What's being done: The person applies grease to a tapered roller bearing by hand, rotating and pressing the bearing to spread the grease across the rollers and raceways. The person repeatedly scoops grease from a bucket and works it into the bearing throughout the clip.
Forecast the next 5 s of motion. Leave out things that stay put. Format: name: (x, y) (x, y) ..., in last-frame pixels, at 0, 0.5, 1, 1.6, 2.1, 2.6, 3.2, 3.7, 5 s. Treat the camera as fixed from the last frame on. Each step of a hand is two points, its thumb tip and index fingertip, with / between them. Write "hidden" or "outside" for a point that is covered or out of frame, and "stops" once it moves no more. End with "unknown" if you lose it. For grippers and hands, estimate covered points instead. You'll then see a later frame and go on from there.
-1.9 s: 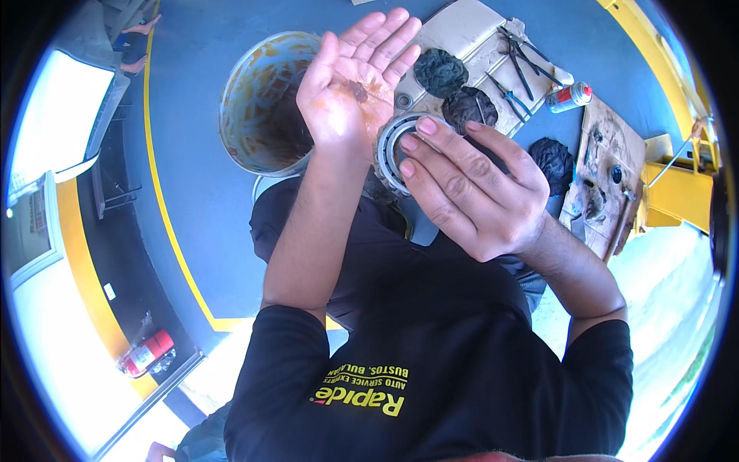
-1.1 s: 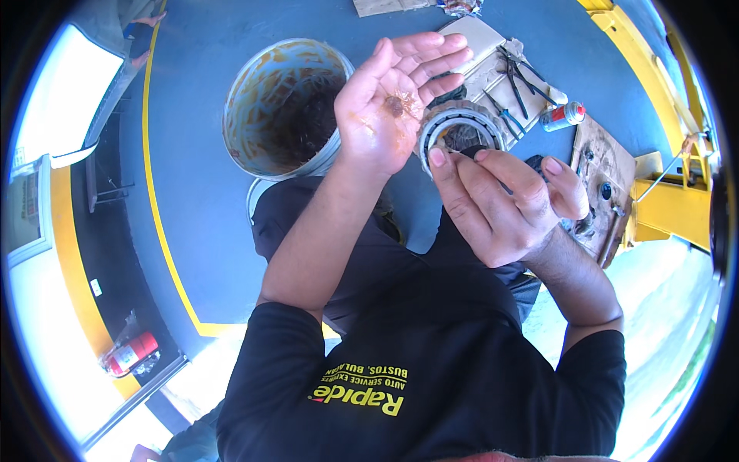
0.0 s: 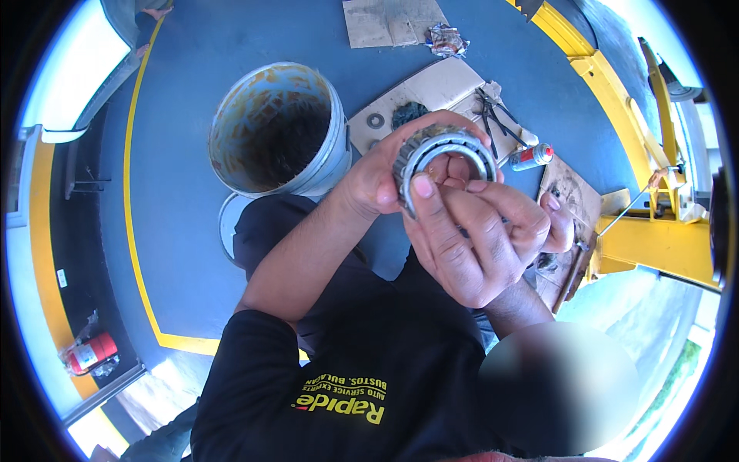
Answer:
steel tapered roller bearing: (446, 172) (403, 172) (403, 169) (416, 168) (451, 158) (419, 184) (433, 153) (423, 155) (366, 189)
left hand: (371, 199)/(486, 134) (291, 211)/(441, 116) (293, 209)/(438, 125) (356, 206)/(445, 112) (319, 70)/(417, 61) (283, 98)/(409, 54) (270, 89)/(399, 42) (250, 103)/(381, 42) (263, 105)/(375, 75)
right hand: (410, 189)/(420, 179) (412, 202)/(408, 208) (413, 214)/(408, 197) (417, 195)/(412, 179) (484, 175)/(464, 144) (397, 216)/(419, 180) (430, 173)/(436, 137) (412, 180)/(414, 140) (356, 203)/(367, 175)

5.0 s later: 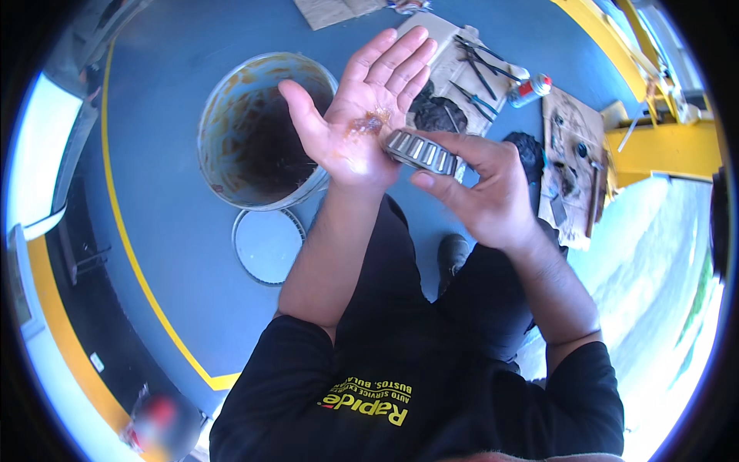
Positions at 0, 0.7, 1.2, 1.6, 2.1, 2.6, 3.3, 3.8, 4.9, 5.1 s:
steel tapered roller bearing: (424, 155) (596, 202) (573, 215) (551, 242) (557, 218) (531, 225) (555, 218) (520, 245) (513, 224) (527, 243)
left hand: (269, 89)/(391, 29) outside/(606, 10) outside/(606, 39) (402, 47)/(571, 67) (417, 11)/(604, 55) (397, 43)/(577, 57) (422, 51)/(590, 79) (398, 53)/(569, 68) (367, 86)/(569, 87) (349, 74)/(562, 68)
right hand: (418, 173)/(418, 139) (602, 218)/(589, 176) (568, 247)/(559, 199) (554, 268)/(545, 220) (549, 250)/(547, 199) (527, 244)/(538, 199) (547, 242)/(551, 203) (495, 268)/(529, 220) (496, 245)/(525, 199) (538, 260)/(527, 214)

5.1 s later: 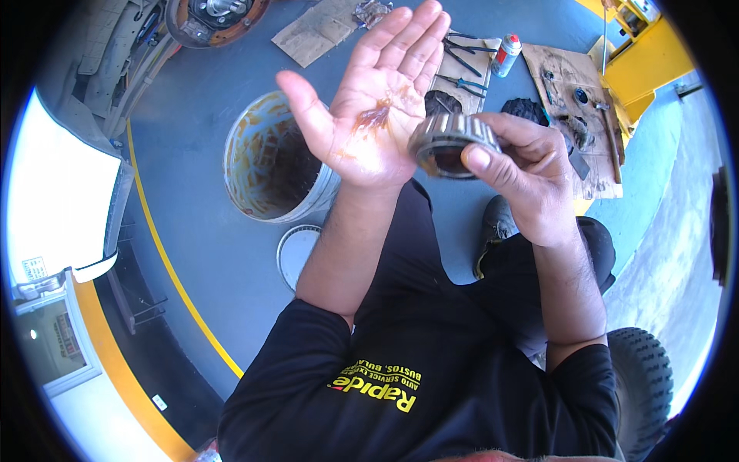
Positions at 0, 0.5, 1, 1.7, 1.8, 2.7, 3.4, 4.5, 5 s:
steel tapered roller bearing: (454, 147) (440, 141) (438, 136) (440, 127) (431, 138) (439, 138) (421, 159) (440, 116) (424, 143)
left hand: (272, 83)/(409, 6) (284, 78)/(407, 17) (313, 69)/(428, 29) (274, 74)/(405, 14) (277, 72)/(424, 22) (257, 96)/(373, 15) (282, 76)/(390, 28) (272, 90)/(355, 43) (300, 65)/(424, 35)
right hand: (462, 153)/(450, 126) (441, 154)/(441, 131) (422, 165)/(436, 119) (429, 158)/(434, 124) (418, 158)/(434, 117) (442, 124)/(436, 131) (411, 180)/(416, 145) (456, 82)/(432, 104) (421, 144)/(422, 135)

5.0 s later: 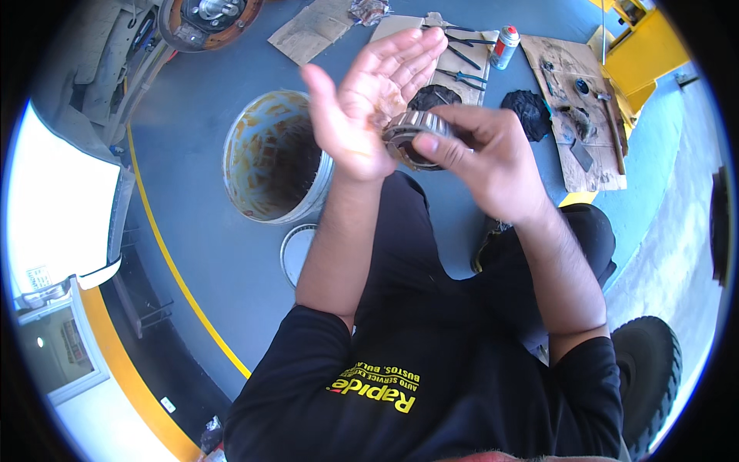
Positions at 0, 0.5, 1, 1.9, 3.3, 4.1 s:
steel tapered roller bearing: (419, 140) (440, 105) (418, 121) (419, 124) (435, 114) (413, 143)
left hand: (288, 67)/(414, 29) (283, 137)/(343, 35) (255, 157)/(315, 25) (254, 120)/(354, 16) (254, 131)/(351, 16) (268, 101)/(353, 28)
right hand: (415, 142)/(417, 132) (469, 89)/(440, 91) (433, 122)/(414, 102) (426, 134)/(422, 114) (459, 98)/(431, 93) (431, 161)/(424, 135)

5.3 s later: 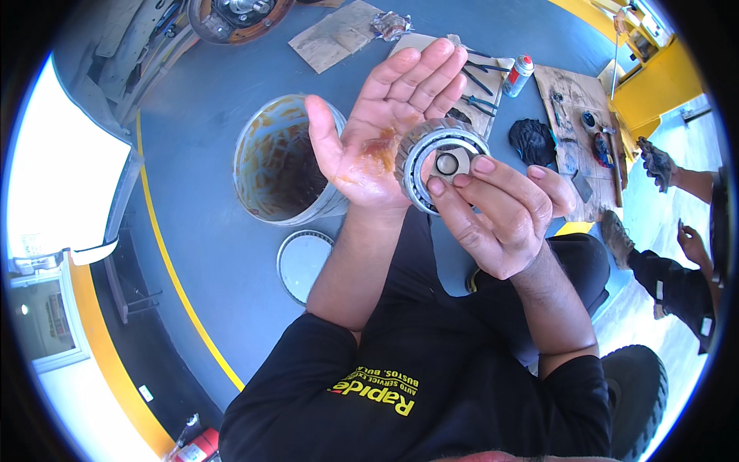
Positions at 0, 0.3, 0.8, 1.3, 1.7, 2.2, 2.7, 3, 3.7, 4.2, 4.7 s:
steel tapered roller bearing: (443, 165) (443, 165) (457, 132) (434, 152) (447, 145) (448, 148) (439, 165) (423, 155) (444, 149) (468, 131) (475, 125)
left hand: (296, 99)/(412, 39) (297, 95)/(411, 35) (294, 99)/(404, 32) (288, 98)/(406, 37) (276, 117)/(381, 40) (289, 117)/(396, 47) (298, 97)/(415, 47) (302, 97)/(412, 42) (288, 93)/(383, 33) (463, 144)/(446, 97) (463, 127)/(427, 85)
right hand: (450, 193)/(432, 193) (451, 191)/(434, 187) (470, 148)/(462, 117) (438, 165)/(439, 138) (455, 137)/(443, 138) (445, 154)/(447, 139) (445, 161)/(441, 148) (423, 180)/(438, 142) (454, 143)/(444, 146) (483, 121)/(468, 121) (475, 137)/(486, 117)

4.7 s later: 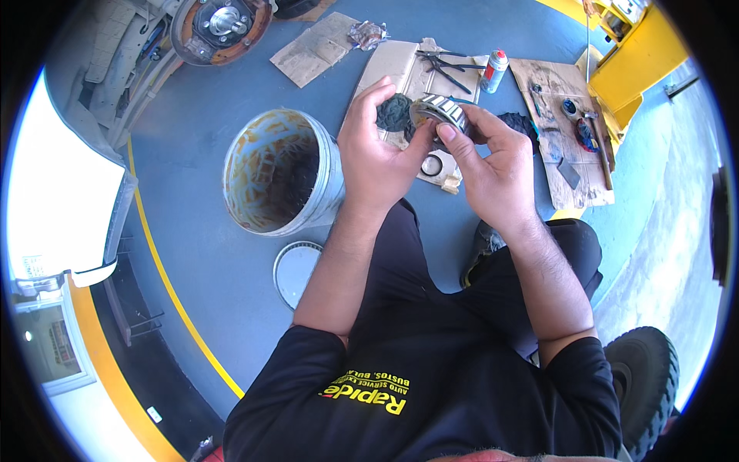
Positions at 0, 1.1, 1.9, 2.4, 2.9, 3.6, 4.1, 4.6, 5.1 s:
steel tapered roller bearing: (440, 119) (442, 134) (415, 137) (412, 150) (406, 164) (418, 134) stops
left hand: (430, 123)/(391, 87) (417, 153)/(422, 99) (272, 117)/(350, 35) (260, 105)/(342, 33) (276, 99)/(381, 46) unknown
right hand: (439, 129)/(449, 110) (462, 118)/(437, 120) (412, 156)/(428, 127) (414, 149)/(417, 136) (410, 173)/(418, 143) (410, 159)/(416, 127) (412, 151)/(418, 132) (417, 151)/(430, 120) (410, 160)/(420, 126)

